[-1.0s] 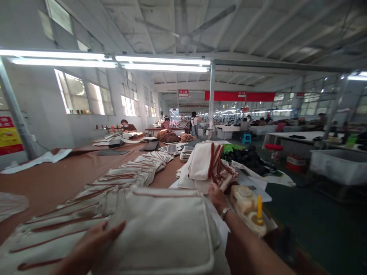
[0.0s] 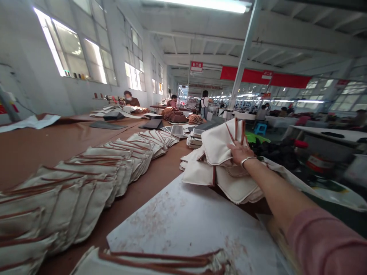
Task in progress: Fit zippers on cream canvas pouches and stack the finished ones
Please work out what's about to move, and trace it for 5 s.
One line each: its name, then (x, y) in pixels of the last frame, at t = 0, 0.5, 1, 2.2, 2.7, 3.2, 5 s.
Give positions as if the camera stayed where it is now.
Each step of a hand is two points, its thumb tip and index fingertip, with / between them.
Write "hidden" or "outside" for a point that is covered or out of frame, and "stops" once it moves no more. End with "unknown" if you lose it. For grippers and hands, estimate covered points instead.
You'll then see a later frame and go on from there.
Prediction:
stack of cream canvas pouches: (155, 266) (155, 266) outside outside stops
bundle of brown-trimmed cream pouches: (222, 142) (218, 146) (222, 157) stops
right hand: (231, 153)/(230, 145) (227, 161)/(225, 153) outside unknown

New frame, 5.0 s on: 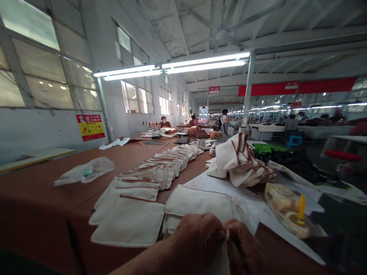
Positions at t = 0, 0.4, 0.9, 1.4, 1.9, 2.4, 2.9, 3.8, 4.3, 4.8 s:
cream canvas zipper pouch: (222, 260) (218, 268) (218, 274) (219, 274) (217, 270) (217, 264) (215, 258) (215, 245) (218, 249) (222, 262)
left hand: (220, 231)/(217, 241) (214, 229)/(208, 244) (221, 242)/(217, 250) (221, 236)/(216, 246) (222, 239)/(217, 243) (221, 228)/(215, 242) (222, 231)/(213, 238) (204, 242)/(211, 247) (208, 248)/(214, 258) (213, 253)/(214, 260)

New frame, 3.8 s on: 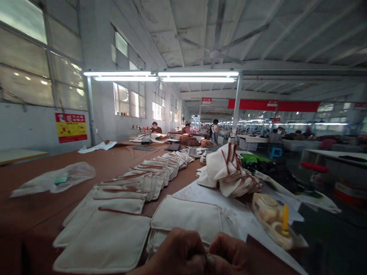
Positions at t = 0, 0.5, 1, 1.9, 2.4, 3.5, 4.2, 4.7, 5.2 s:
cream canvas zipper pouch: (208, 266) (210, 270) outside outside outside outside outside outside (217, 260)
left hand: (196, 262)/(203, 268) (200, 269)/outside (205, 274)/outside outside outside outside outside outside/(210, 265) unknown

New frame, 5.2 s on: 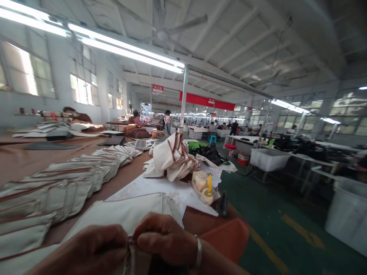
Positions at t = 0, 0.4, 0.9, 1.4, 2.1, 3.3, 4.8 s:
cream canvas zipper pouch: (135, 261) outside outside outside outside outside (149, 151)
right hand: (136, 251)/(138, 244) (138, 269)/outside (138, 261)/outside (144, 248)/(139, 273) outside outside (165, 144)/(164, 146)

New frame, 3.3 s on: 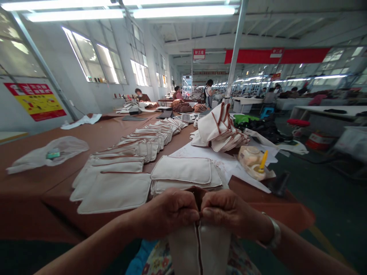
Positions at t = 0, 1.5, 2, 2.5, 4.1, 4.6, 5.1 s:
cream canvas zipper pouch: (199, 243) (194, 118) (218, 114) stops
cream canvas zipper pouch: (181, 170) (181, 170) (179, 164) hidden hidden hidden (132, 245)
right hand: (205, 216)/(209, 226) (214, 109)/(212, 111) (207, 162)/(208, 162) unknown

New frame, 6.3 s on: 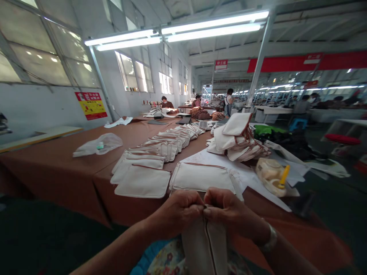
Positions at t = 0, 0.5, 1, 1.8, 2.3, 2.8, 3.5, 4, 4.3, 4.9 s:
cream canvas zipper pouch: (205, 246) (205, 216) (212, 202) (215, 195) (215, 190) (213, 194) (184, 186) (193, 183) (198, 188) (202, 193)
left hand: (201, 211)/(202, 218) (203, 198)/(204, 203) (213, 189)/(213, 192) (217, 180)/(213, 189) (215, 170)/(212, 185) (215, 179)/(208, 187) (205, 179)/(194, 181) (192, 168)/(189, 174) (205, 171)/(202, 177) (206, 179)/(201, 182)
right hand: (204, 212)/(209, 211) (207, 194)/(209, 196) (220, 192)/(215, 194) (221, 181)/(226, 193) (219, 178)/(223, 189) (218, 181)/(220, 190) (210, 185)/(210, 186) unknown

